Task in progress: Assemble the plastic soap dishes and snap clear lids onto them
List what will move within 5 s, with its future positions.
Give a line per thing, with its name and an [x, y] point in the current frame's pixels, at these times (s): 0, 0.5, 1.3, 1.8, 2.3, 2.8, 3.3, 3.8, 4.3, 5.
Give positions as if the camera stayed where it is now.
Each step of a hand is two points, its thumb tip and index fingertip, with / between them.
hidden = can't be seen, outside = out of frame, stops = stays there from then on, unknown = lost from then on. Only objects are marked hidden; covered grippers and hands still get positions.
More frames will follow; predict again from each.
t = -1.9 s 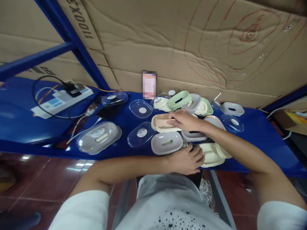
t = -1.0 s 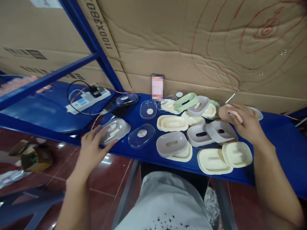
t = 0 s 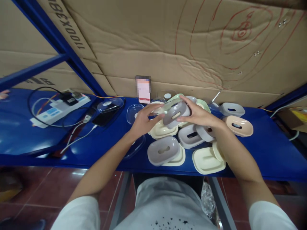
grey slotted soap tray: [176, 114] [172, 115] [155, 109] [136, 110] stops
clear plastic lid: [158, 112] hidden hidden [147, 127] stops
grey slotted soap tray: [164, 150] [164, 150] [164, 150] [164, 150] [165, 154] [148, 151] [158, 160] [166, 157] stops
cream soap dish base: [177, 157] [177, 157] [177, 157] [177, 157] [177, 157] [177, 157] [177, 156] [166, 157] [164, 159] hidden
clear plastic lid: [136, 146] [136, 146] [136, 146] [136, 146] [136, 146] [136, 146] [136, 146] [130, 146] [133, 149] [164, 155]
cream soap dish base: [208, 160] [208, 160] [208, 160] [208, 160] [208, 160] [210, 161] [216, 161] stops
cream soap dish base: [219, 152] [219, 152] [219, 152] [219, 152] [232, 154] [238, 148] stops
left hand: [165, 114]/[163, 106] [172, 130]/[172, 117] [157, 119]/[158, 109] [134, 133]/[133, 118] [168, 175]/[172, 169] [141, 167]/[144, 161] [150, 176]/[154, 172] [136, 162]/[135, 151] [127, 162]/[126, 152] [157, 169]/[157, 159]
right hand: [177, 120]/[177, 95] [170, 124]/[171, 97] [194, 104]/[195, 83] [239, 153]/[237, 143] [231, 166]/[228, 159] [217, 170]/[212, 161] [180, 173]/[181, 155] [178, 170]/[172, 160] [177, 170]/[174, 154] [179, 168]/[176, 154]

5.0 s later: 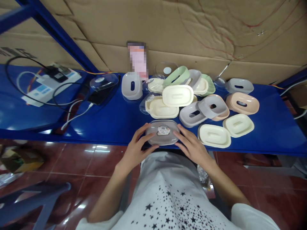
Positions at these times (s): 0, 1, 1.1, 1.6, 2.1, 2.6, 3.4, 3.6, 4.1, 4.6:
grey slotted soap tray: [163, 134] [118, 126] stops
clear plastic lid: [163, 131] [117, 123] stops
grey slotted soap tray: [193, 114] [183, 117] [183, 117] [179, 122] [173, 128] [177, 138] [174, 137] [175, 136] [169, 135] [167, 137]
cream soap dish base: [214, 136] [214, 136] [214, 136] [200, 144] [176, 143] [177, 138] [174, 137] hidden hidden hidden
clear plastic lid: hidden hidden hidden hidden [193, 119] [193, 119] [192, 129] [176, 132] [169, 133] [167, 134]
left hand: [156, 144]/[155, 134] [142, 144]/[140, 137] [162, 146]/[166, 137] [170, 136]/[172, 132] [164, 143]/[169, 139] [171, 150]/[174, 147] [166, 147]/[167, 135] [167, 146]/[169, 133] [164, 147]/[164, 131] [163, 148]/[159, 127]
right hand: [177, 144]/[175, 130] [183, 141]/[172, 134] [187, 144]/[179, 138] [194, 156]/[190, 151] [186, 148]/[180, 143] [188, 150]/[188, 142] [211, 124]/[202, 118] [190, 127]/[186, 119] [175, 137]/[169, 123] [169, 149]/[164, 125]

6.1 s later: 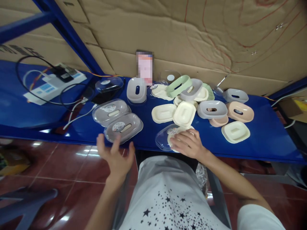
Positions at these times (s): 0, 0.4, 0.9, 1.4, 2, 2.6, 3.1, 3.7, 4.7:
cream soap dish base: [184, 114] [184, 114] [184, 114] [183, 128] [183, 137] hidden hidden hidden hidden
clear plastic lid: [168, 137] [207, 131] [208, 132] [211, 133] [211, 133] [211, 133] [211, 133] [214, 134] [183, 136]
grey slotted soap tray: [212, 109] [212, 109] [212, 109] [212, 109] [212, 109] [179, 140] [185, 142] [182, 136] [181, 138]
cream soap dish base: [179, 135] [184, 139] [160, 137] [156, 132] [158, 128] [157, 126] [157, 130] [156, 126] [156, 126]
left hand: [134, 144]/[124, 135] [180, 158]/[181, 148] [156, 149]/[155, 145] [154, 146]/[153, 142] [177, 155]/[177, 148] [165, 150]/[164, 139] [160, 150]/[160, 137] [155, 140]/[158, 134] [172, 148]/[174, 136]
right hand: [175, 144]/[168, 142] [210, 135]/[211, 131] [205, 140]/[202, 131] [182, 143]/[175, 136] [211, 118]/[207, 110] [181, 153]/[171, 147] [183, 157]/[178, 147] [195, 143]/[192, 130] [187, 150]/[174, 145]

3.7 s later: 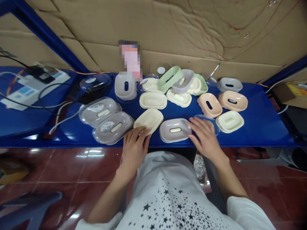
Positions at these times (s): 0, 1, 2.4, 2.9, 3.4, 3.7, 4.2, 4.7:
clear plastic lid: [206, 125] [175, 130] [173, 131] [181, 128] [186, 126] [182, 129] [179, 134] [178, 134]
grey slotted soap tray: [176, 130] [175, 132] [173, 133] [181, 129] [185, 128] [181, 131] [178, 136] [177, 135]
left hand: [148, 136]/[150, 130] [166, 143]/[166, 131] [168, 144]/[166, 127] [165, 144]/[167, 131] [172, 144]/[174, 129] [177, 143]/[180, 125] [170, 148]/[173, 133] [170, 149]/[177, 137]
right hand: [189, 136]/[185, 124] [181, 144]/[167, 140] [176, 145]/[169, 132] [182, 143]/[179, 127] [186, 139]/[184, 122] [185, 144]/[185, 123] [184, 147]/[181, 129] [185, 150]/[184, 136]

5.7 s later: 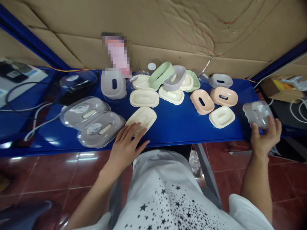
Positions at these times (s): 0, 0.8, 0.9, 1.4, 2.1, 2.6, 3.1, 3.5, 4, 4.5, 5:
cream soap dish base: [222, 117] [222, 117] [222, 116] [179, 128] [167, 129] [167, 130] [168, 128] [168, 127] hidden hidden hidden
peach slotted soap tray: [202, 102] [202, 102] [202, 102] [202, 100] [168, 127] [168, 130] [168, 129] [167, 128] [167, 133] [172, 132] [175, 130]
clear plastic lid: [203, 77] [203, 77] [203, 77] [203, 77] [203, 77] [203, 78] [203, 79] [180, 115] [168, 130] [173, 129] [176, 128]
left hand: [147, 140]/[148, 129] [166, 146]/[171, 139] [169, 146]/[174, 139] [171, 144]/[174, 139] [159, 140]/[165, 132] [160, 140]/[164, 133] [160, 139]/[164, 133] [160, 139]/[160, 126] [161, 142]/[164, 129] [167, 141]/[174, 128] [169, 139]/[178, 130]
right hand: [251, 122]/[268, 115] [207, 129]/[205, 120] [214, 127]/[215, 120] [193, 109]/[199, 99] [174, 141]/[164, 136] [202, 85]/[202, 75] [204, 83]/[205, 75] [191, 122]/[186, 115] [173, 146]/[166, 137] [177, 145]/[170, 134] [181, 142]/[175, 132]

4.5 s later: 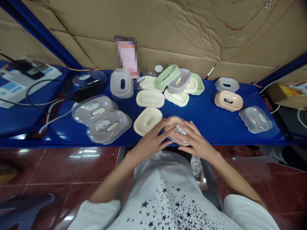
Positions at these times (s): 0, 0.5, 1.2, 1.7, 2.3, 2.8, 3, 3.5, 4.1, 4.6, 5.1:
peach slotted soap tray: [228, 100] [228, 100] [228, 100] [228, 100] [228, 100] [228, 100] [228, 98] [222, 92] [192, 108] [169, 124] [167, 128]
peach slotted soap tray: [177, 132] [181, 130] [181, 131] [182, 132] [226, 113] stops
clear plastic lid: [178, 130] [181, 128] [181, 130] [181, 130] [227, 112] stops
cream soap dish base: [148, 121] [148, 121] [148, 121] [148, 121] [165, 129] [153, 124] [154, 124] [162, 127] [168, 130] [167, 137] hidden
left hand: [171, 141]/[178, 129] [173, 139]/[182, 130] [171, 142]/[177, 127] [170, 143]/[179, 129] [158, 142]/[169, 139] [152, 137]/[158, 130] [153, 138]/[160, 133] [157, 138]/[160, 127] [163, 140]/[167, 124] [159, 140]/[165, 129] [157, 141]/[160, 136]
right hand: [180, 146]/[174, 135] [184, 143]/[180, 133] [187, 144]/[184, 127] [185, 145]/[183, 134] [207, 121]/[205, 107] [203, 104]/[199, 99] [223, 99]/[226, 97] [216, 96]/[218, 93] [194, 116]/[187, 112] [178, 140]/[173, 125] [179, 141]/[171, 134]

